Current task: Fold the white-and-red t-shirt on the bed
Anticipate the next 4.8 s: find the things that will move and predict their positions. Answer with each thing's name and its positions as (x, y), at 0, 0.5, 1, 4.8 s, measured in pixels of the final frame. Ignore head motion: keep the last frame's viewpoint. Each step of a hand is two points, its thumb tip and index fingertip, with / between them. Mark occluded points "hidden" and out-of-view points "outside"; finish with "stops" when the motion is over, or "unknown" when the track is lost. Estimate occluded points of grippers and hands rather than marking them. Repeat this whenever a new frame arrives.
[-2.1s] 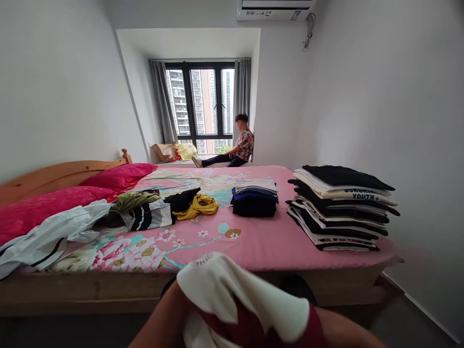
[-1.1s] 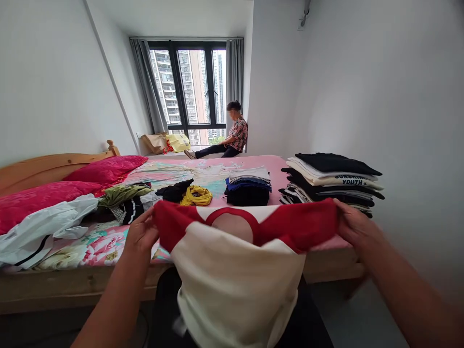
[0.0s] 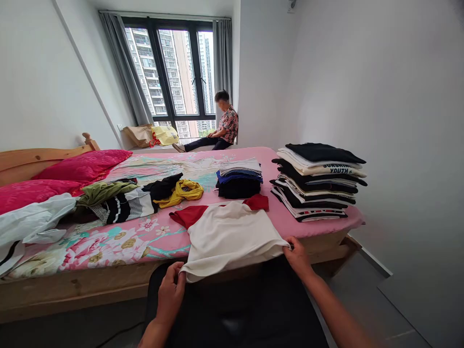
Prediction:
white t-shirt with red sleeves: (231, 235) (229, 248) (230, 254) (235, 263)
left hand: (185, 271)/(185, 265) (165, 302)/(167, 293) (176, 305)/(174, 304) unknown
right hand: (283, 245)/(283, 245) (293, 273)/(295, 271) (289, 281)/(293, 279) (344, 186)/(331, 181)

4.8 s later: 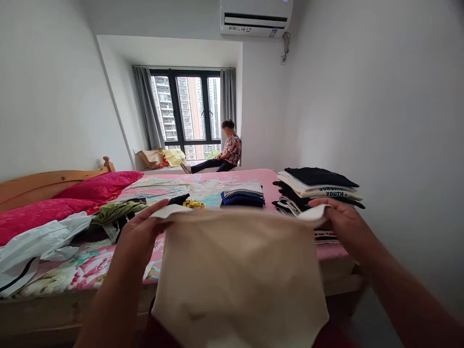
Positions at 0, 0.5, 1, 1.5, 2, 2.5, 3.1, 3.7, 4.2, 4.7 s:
white t-shirt with red sleeves: (241, 285) (249, 284) (258, 282) (225, 242) (224, 254) (225, 258) (227, 267) (228, 279) (236, 242) (244, 203)

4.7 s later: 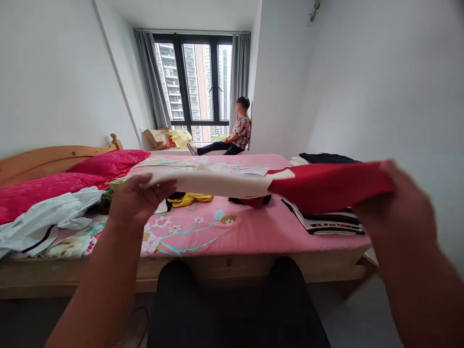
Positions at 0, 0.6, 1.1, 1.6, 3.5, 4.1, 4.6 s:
white t-shirt with red sleeves: (257, 184) (229, 236) (226, 231) (228, 230) (226, 224) (227, 233) (227, 241)
left hand: (151, 178)/(160, 175) (181, 270)/(177, 270) (179, 267)/(174, 272) (183, 263)/(179, 271) (183, 261)/(181, 270) unknown
right hand: (356, 184)/(356, 178) (285, 278)/(290, 287) (269, 226)/(273, 227) (287, 225)/(291, 229) (276, 227)/(279, 233) unknown

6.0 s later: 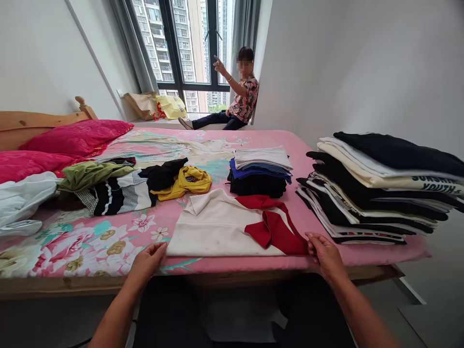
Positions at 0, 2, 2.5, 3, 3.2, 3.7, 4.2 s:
left hand: (169, 243)/(168, 245) (175, 251)/(168, 258) (174, 254)/(169, 254) (184, 251)/(182, 243) (228, 253)/(235, 246) (249, 225)/(251, 227) (250, 234)/(253, 231)
right hand: (306, 233)/(304, 233) (300, 247)/(306, 254) (300, 249)/(305, 257) (306, 246)/(305, 245) (297, 238)/(290, 235) (276, 197)/(274, 197) (274, 214)/(274, 215)

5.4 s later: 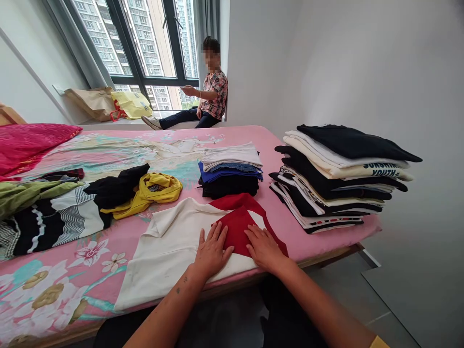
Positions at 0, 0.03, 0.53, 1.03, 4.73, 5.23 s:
white t-shirt with red sleeves: (207, 244) (207, 244) (204, 245) (210, 239) (207, 252) (203, 254)
left hand: (231, 246)/(227, 226) (231, 246)/(227, 226) (209, 229)/(209, 216) (227, 199)/(221, 202) (141, 223)/(148, 219) (141, 233)/(148, 230)
right hand: (248, 242)/(244, 229) (248, 241)/(243, 230) (230, 241)/(228, 225) (228, 243)/(231, 218) unknown

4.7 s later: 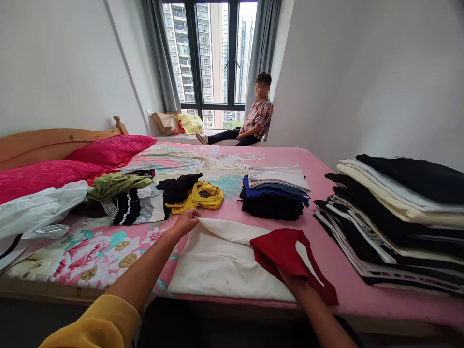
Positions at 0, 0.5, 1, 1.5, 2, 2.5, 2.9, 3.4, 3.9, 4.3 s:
left hand: (196, 220)/(201, 217) (195, 228)/(199, 227) (193, 243)/(197, 242) (195, 243)/(196, 242) (192, 244)/(195, 243) (232, 256)/(238, 244) (276, 244)/(274, 250) (274, 237)/(267, 248) (269, 239)/(275, 242) (263, 254)/(276, 244)

